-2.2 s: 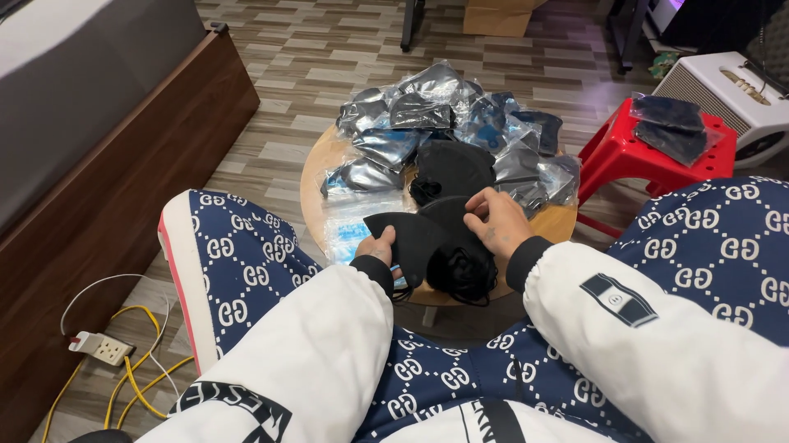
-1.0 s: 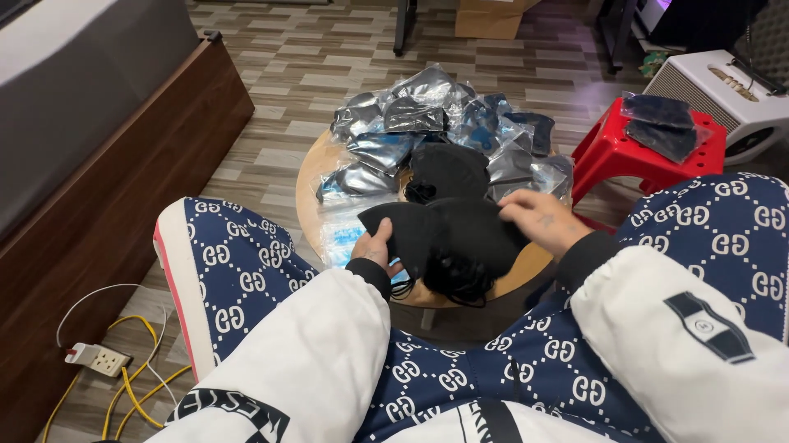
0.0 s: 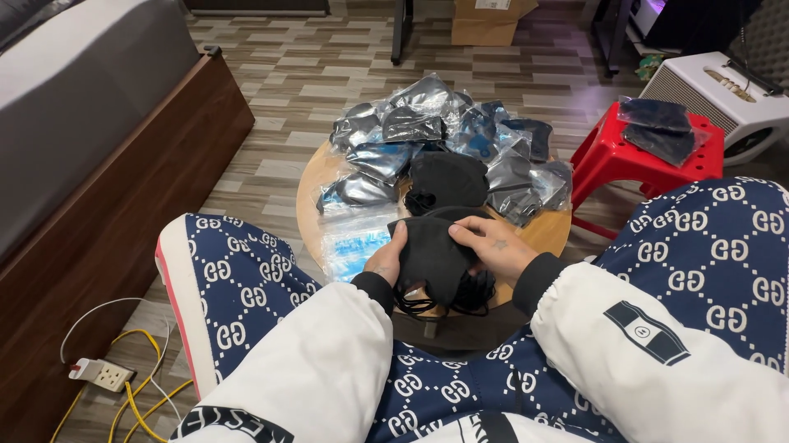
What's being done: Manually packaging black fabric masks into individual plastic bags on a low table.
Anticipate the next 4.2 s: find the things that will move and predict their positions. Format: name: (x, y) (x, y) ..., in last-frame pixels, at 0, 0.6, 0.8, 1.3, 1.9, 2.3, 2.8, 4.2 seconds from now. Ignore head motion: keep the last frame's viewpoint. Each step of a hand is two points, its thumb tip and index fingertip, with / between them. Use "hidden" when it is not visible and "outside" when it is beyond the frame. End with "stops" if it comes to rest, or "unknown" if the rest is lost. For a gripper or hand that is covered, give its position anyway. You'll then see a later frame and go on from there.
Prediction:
stack of black fabric masks: (434, 253) (435, 249) (435, 247) (411, 252) (410, 251) (397, 247) (416, 244) (435, 247)
black fabric mask: hidden hidden hidden (456, 227) (456, 227) (479, 219) (436, 254) (435, 247)
left hand: (412, 215)/(408, 233) (390, 206)/(409, 204) (421, 225)/(421, 240) (393, 239)/(384, 252) (396, 237)/(383, 250) (378, 235)/(369, 242) (415, 239)/(412, 237) (392, 205)/(412, 203)
right hand: (452, 227)/(451, 232) (453, 225)/(448, 234) (452, 225)/(449, 234) (466, 231)/(474, 209) (474, 224)/(480, 207) (505, 197)/(501, 192) (450, 238)/(451, 228) (453, 221)/(448, 229)

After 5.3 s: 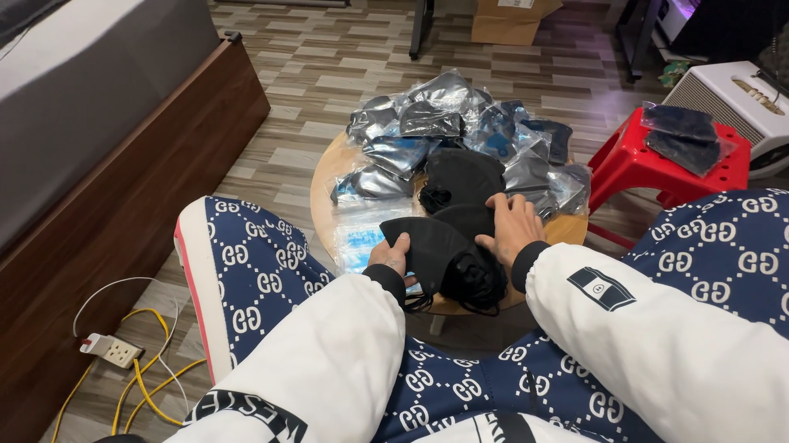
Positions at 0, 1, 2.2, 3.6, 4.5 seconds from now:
stack of black fabric masks: (425, 245) (422, 241) (450, 252) (421, 243) (422, 245)
black fabric mask: (469, 224) (500, 257) (453, 253) hidden hidden
left hand: (405, 232)/(392, 239) (406, 227)/(397, 234) (442, 218)/(431, 231) (403, 230)/(391, 238) (404, 232)/(391, 240)
right hand: (481, 240)/(493, 207) (522, 236)/(517, 232) (473, 229)/(472, 233) (478, 238)/(486, 220) (493, 224)/(495, 214)

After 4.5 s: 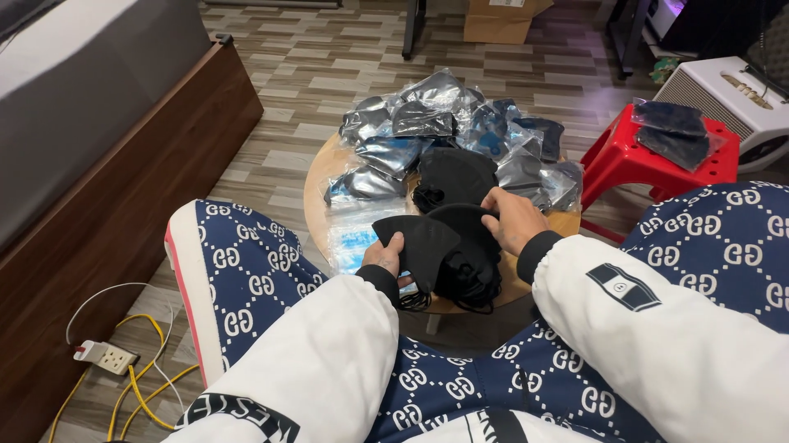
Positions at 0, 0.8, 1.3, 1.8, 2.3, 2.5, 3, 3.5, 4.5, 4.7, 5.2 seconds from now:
stack of black fabric masks: (417, 244) (423, 242) (441, 249) (445, 244) (442, 243) (442, 246) (422, 246) (423, 245) (408, 233) (419, 240) (435, 243)
black fabric mask: (466, 224) (440, 252) (445, 250) hidden hidden hidden hidden hidden hidden hidden hidden
black fabric mask: hidden hidden hidden hidden hidden hidden (460, 221) (460, 221) (469, 241) (444, 252) (451, 248)
left hand: (399, 231)/(386, 239) (417, 233)/(411, 233) (415, 206)/(415, 230) (402, 200)/(416, 201) (400, 199)/(421, 196) (420, 213)/(426, 223) (407, 232)/(399, 240) (409, 231)/(397, 239) (395, 223)/(388, 230) (409, 226)/(412, 233) (430, 234)/(428, 233)
right hand: (487, 221)/(489, 211) (462, 231)/(461, 225) (468, 231)/(473, 227) (467, 220)/(462, 228) (463, 217)/(456, 227) (461, 215)/(457, 224) (473, 229)/(478, 213) (474, 241)/(486, 206) (497, 218)/(492, 213) (471, 229)/(466, 226) (476, 229)/(482, 229)

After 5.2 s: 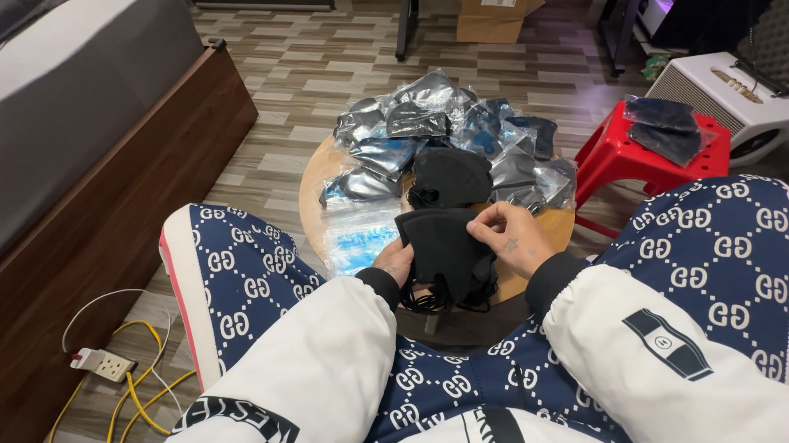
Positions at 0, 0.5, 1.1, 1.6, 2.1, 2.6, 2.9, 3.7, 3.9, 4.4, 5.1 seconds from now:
stack of black fabric masks: (432, 244) (441, 250) (440, 248) (457, 229) (458, 229) (431, 250) (422, 252) (411, 246) (401, 239) (419, 243) (443, 253)
black fabric mask: hidden hidden hidden hidden hidden hidden (466, 226) (477, 226) (494, 224) (444, 255) (445, 255)
left hand: (427, 234)/(425, 233) (425, 223)/(420, 237) (397, 201)/(417, 198) (443, 252)/(430, 227) (425, 210)/(423, 210) (424, 241)/(412, 250) (414, 239)/(402, 249) (400, 237)/(388, 245) (392, 230)/(383, 240) (425, 234)/(420, 238) (427, 221)/(418, 239)
right hand: (472, 229)/(478, 229) (470, 229)/(475, 225) (459, 223)/(453, 234) (479, 204)/(475, 214) (481, 202)/(478, 208) (464, 229)/(469, 227) (477, 244)/(490, 214) (501, 205)/(500, 199) (520, 203)/(520, 201) (467, 237)/(471, 231) (464, 229)/(468, 225)

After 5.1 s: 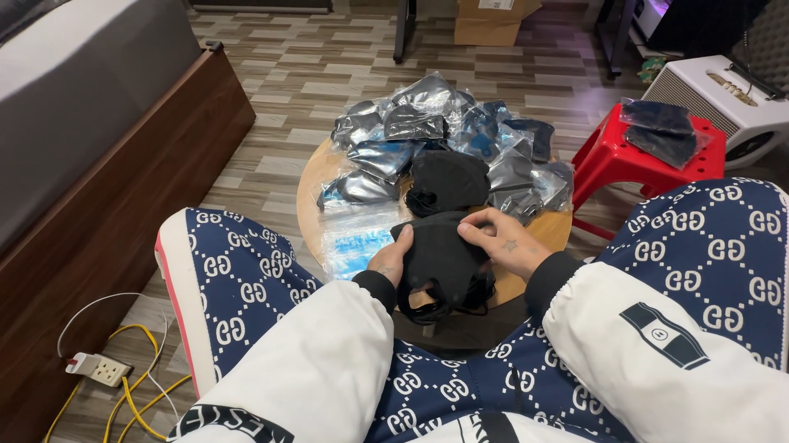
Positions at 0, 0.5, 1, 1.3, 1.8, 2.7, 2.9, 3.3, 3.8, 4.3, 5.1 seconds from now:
stack of black fabric masks: (440, 253) (443, 251) (444, 246) (431, 247) (418, 246) (414, 243) (400, 238) (417, 244) (429, 247) (440, 250) (439, 248)
black fabric mask: hidden hidden hidden hidden (461, 225) (473, 221) (494, 212) (432, 252) (442, 251) (443, 251) hidden
left hand: (424, 221)/(416, 239) (401, 207)/(420, 201) (413, 214)/(423, 218) (406, 235)/(400, 240) (413, 234)/(396, 239) (396, 233)/(383, 238) (383, 229)/(372, 235) (412, 228)/(404, 228) (424, 234)/(423, 235) (419, 228)/(416, 233) (390, 203)/(417, 203)
right hand: (461, 229)/(465, 225) (464, 225)/(457, 236) (460, 217)/(457, 230) (459, 220)/(461, 230) (465, 239)/(473, 210) (491, 198)/(493, 194) (510, 190)/(511, 188) (451, 228)/(450, 224) (458, 230)/(463, 228) (460, 222)/(468, 220) (456, 218)/(452, 236)

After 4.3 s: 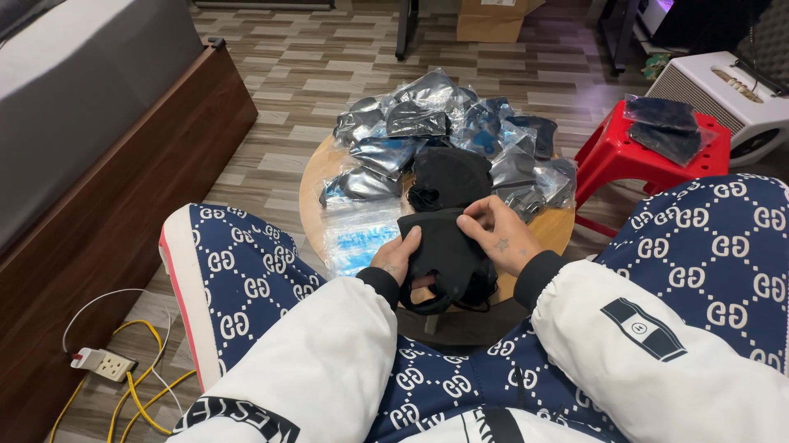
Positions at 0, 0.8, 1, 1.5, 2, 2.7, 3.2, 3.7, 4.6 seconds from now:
stack of black fabric masks: (441, 247) (440, 246) (440, 245) (417, 243) (414, 243) (405, 234) (428, 241) (441, 248) (446, 246)
black fabric mask: hidden hidden hidden (465, 228) (465, 227) (471, 246) (443, 246) (444, 249) hidden
left hand: (420, 225)/(417, 231) (391, 200)/(418, 200) (426, 227)/(420, 231) (400, 231)/(383, 239) (400, 230)/(383, 236) (391, 224)/(383, 229) (424, 228)/(419, 230) (418, 225)/(414, 233) (405, 206)/(426, 205)
right hand: (461, 219)/(469, 217) (457, 215)/(453, 233) (456, 217)/(456, 234) (479, 232)/(488, 208) (483, 226)/(488, 209) (490, 217)/(485, 215) (468, 228)/(473, 225) (465, 229)/(472, 223) (462, 221)/(457, 236)

